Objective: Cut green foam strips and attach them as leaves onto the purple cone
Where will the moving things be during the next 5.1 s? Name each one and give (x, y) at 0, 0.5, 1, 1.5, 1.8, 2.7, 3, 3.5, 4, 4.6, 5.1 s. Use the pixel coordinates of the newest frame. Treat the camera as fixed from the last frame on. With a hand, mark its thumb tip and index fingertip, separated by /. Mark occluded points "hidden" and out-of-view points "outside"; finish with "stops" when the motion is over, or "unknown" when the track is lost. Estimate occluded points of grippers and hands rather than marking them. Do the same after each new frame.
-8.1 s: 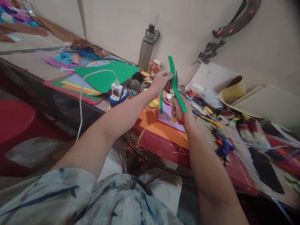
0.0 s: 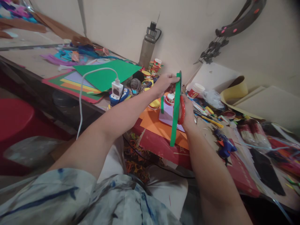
long green foam strip: (176, 109) (199, 76) (223, 92) (199, 89) (193, 94) (192, 92) (201, 94) (211, 90) (193, 87) (178, 73) (177, 75)
red and yellow handled scissors: (181, 101) (198, 96) (200, 96) (203, 96) (210, 92) (208, 91) (223, 94) (235, 99) (214, 103) (210, 97) (207, 96)
left hand: (185, 75)/(175, 80) (164, 67)/(164, 68) (180, 89)/(174, 87) (188, 96)/(179, 99) (186, 102)/(178, 101) (184, 102)/(182, 99) (180, 100)/(181, 98) (174, 85)/(169, 84) (192, 85)/(184, 84) (183, 71)/(175, 76) (190, 80)/(181, 82)
right hand: (179, 91)/(178, 100) (186, 91)/(195, 92) unknown

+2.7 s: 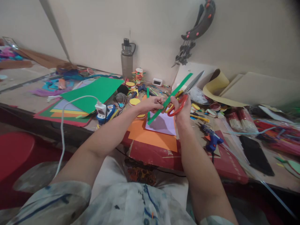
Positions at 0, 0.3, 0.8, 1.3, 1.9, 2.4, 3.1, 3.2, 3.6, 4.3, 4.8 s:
long green foam strip: (170, 99) (178, 99) (186, 93) (170, 94) (153, 85) (153, 87) (143, 73) (142, 74) (142, 74) (141, 73) (146, 74)
red and yellow handled scissors: (183, 96) (197, 96) (208, 98) (191, 105) (186, 101) (182, 101) (158, 106) stops
left hand: (165, 109)/(163, 106) (162, 107)/(162, 106) (154, 95)/(149, 95) (166, 94)/(162, 93) (158, 82)/(152, 87) (164, 89)/(159, 91) (147, 78)/(146, 80) (147, 78)/(145, 80) (149, 77)/(145, 80) (148, 77)/(145, 80) (150, 80)/(146, 83)
right hand: (171, 96)/(179, 96) (182, 93)/(192, 96) (194, 91)/(203, 96) (179, 97)/(186, 100) (173, 95)/(180, 100) (168, 97)/(177, 100) (150, 106)/(155, 109) (149, 106)/(155, 111) (151, 104)/(156, 111) stops

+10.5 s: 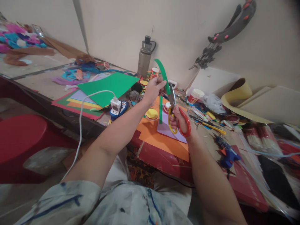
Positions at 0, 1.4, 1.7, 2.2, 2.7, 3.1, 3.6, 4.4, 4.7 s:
long green foam strip: (164, 74) (163, 72) (163, 73) (166, 75) (167, 76) (164, 81) (168, 81) (167, 86) (165, 78)
right hand: (174, 105)/(171, 113) (171, 105)/(171, 113) (168, 104)/(172, 113) (170, 104)/(173, 113) (167, 104)/(172, 113) (165, 107)/(171, 114) (167, 105)/(172, 113) (164, 107)/(170, 115) (164, 109)/(170, 114)

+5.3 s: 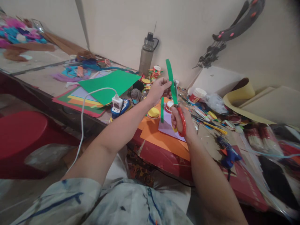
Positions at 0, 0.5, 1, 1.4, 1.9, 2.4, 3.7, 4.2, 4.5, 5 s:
long green foam strip: (171, 80) (171, 80) (165, 75) (169, 78) (168, 78) (166, 76) (170, 80) stops
left hand: (173, 81)/(168, 85) (174, 81)/(168, 85) (169, 76)/(163, 81) (173, 79)/(166, 84) (172, 79)/(166, 84) (169, 77)/(163, 82) (173, 81)/(167, 85) (171, 82)/(168, 86) (171, 82)/(168, 86) (172, 85)/(169, 88)
right hand: (166, 105)/(174, 111) (167, 105)/(174, 113) (165, 108)/(170, 112) (166, 108)/(173, 112) (166, 107)/(172, 112) (166, 109)/(171, 113) (174, 103)/(173, 111) unknown

